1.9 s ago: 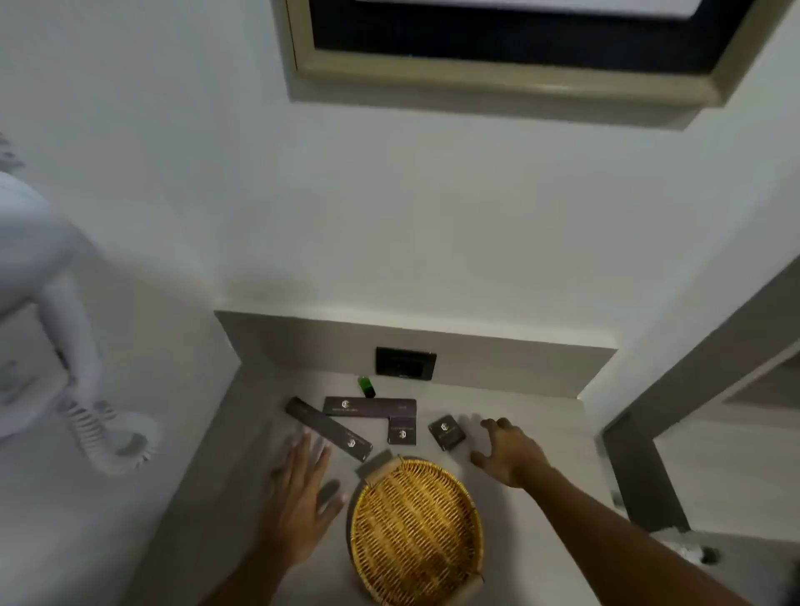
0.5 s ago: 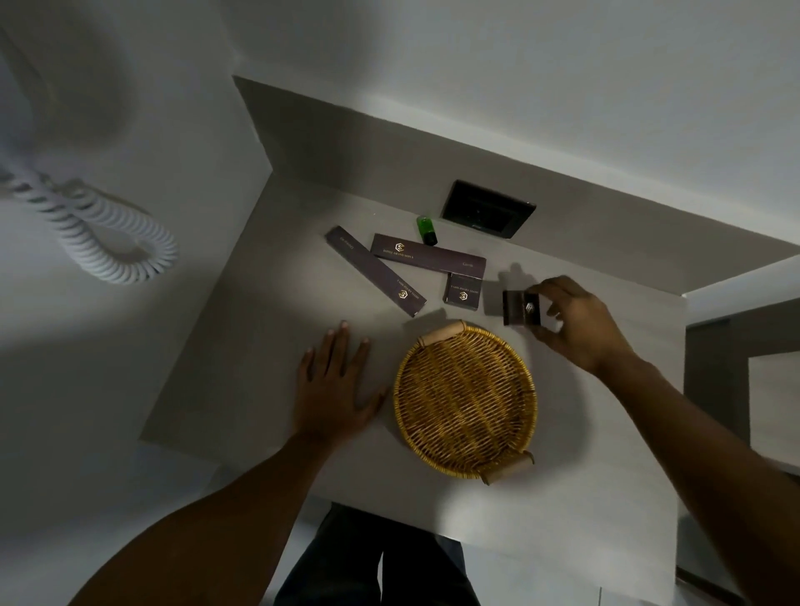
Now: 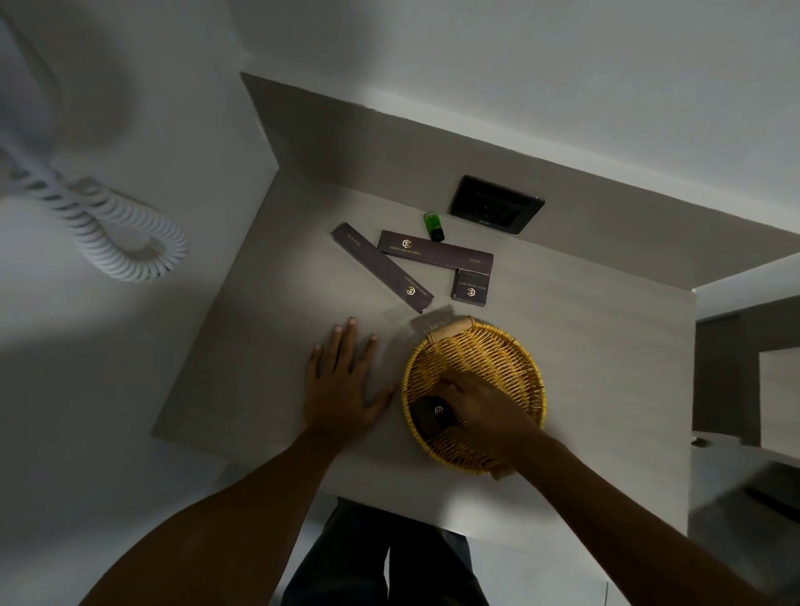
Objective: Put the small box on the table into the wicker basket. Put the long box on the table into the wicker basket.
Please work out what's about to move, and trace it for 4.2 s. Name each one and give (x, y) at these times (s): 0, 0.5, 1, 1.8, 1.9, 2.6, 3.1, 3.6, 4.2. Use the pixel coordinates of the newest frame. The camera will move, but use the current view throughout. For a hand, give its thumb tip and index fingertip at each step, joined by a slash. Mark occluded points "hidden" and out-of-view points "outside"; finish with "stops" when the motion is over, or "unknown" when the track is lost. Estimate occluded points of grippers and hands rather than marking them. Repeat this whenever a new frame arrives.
small dark brown box: (470, 287) (470, 287) (481, 297) (477, 387) (465, 399) stops
long wide brown box: (435, 252) (435, 252) (435, 252) (435, 252) (435, 252) (435, 252) (467, 250) (494, 355) (479, 350)
right hand: (450, 424)/(432, 384) (498, 316)/(484, 284) (491, 315)/(473, 298) (490, 405)/(472, 360) (480, 419)/(461, 373) (482, 289)/(487, 253) (516, 278)/(510, 249) (555, 356)/(534, 327) (450, 295)/(458, 262)

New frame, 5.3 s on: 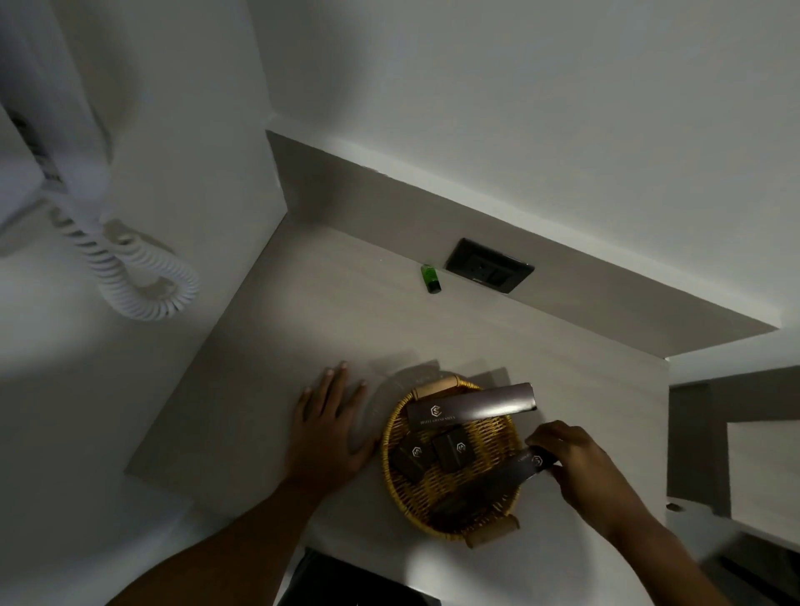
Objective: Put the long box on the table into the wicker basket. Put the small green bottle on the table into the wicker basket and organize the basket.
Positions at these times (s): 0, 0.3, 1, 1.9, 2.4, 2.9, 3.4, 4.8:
small green bottle: (430, 279) (430, 279) (430, 279) (430, 279) (430, 279) (461, 287) (484, 427) (529, 486)
left hand: (378, 436)/(361, 385) (378, 435)/(361, 385) (377, 435)/(359, 383) (375, 436)/(361, 383) (376, 437)/(362, 386) (376, 438)/(362, 386) (375, 442)/(362, 387) (442, 380)/(433, 367)
right hand: (547, 476)/(527, 453) (537, 483)/(528, 450) (417, 487)/(420, 454) (436, 480)/(452, 444) (443, 324)/(449, 300) (465, 299)/(464, 286) (473, 451)/(482, 433) (492, 533)/(510, 544)

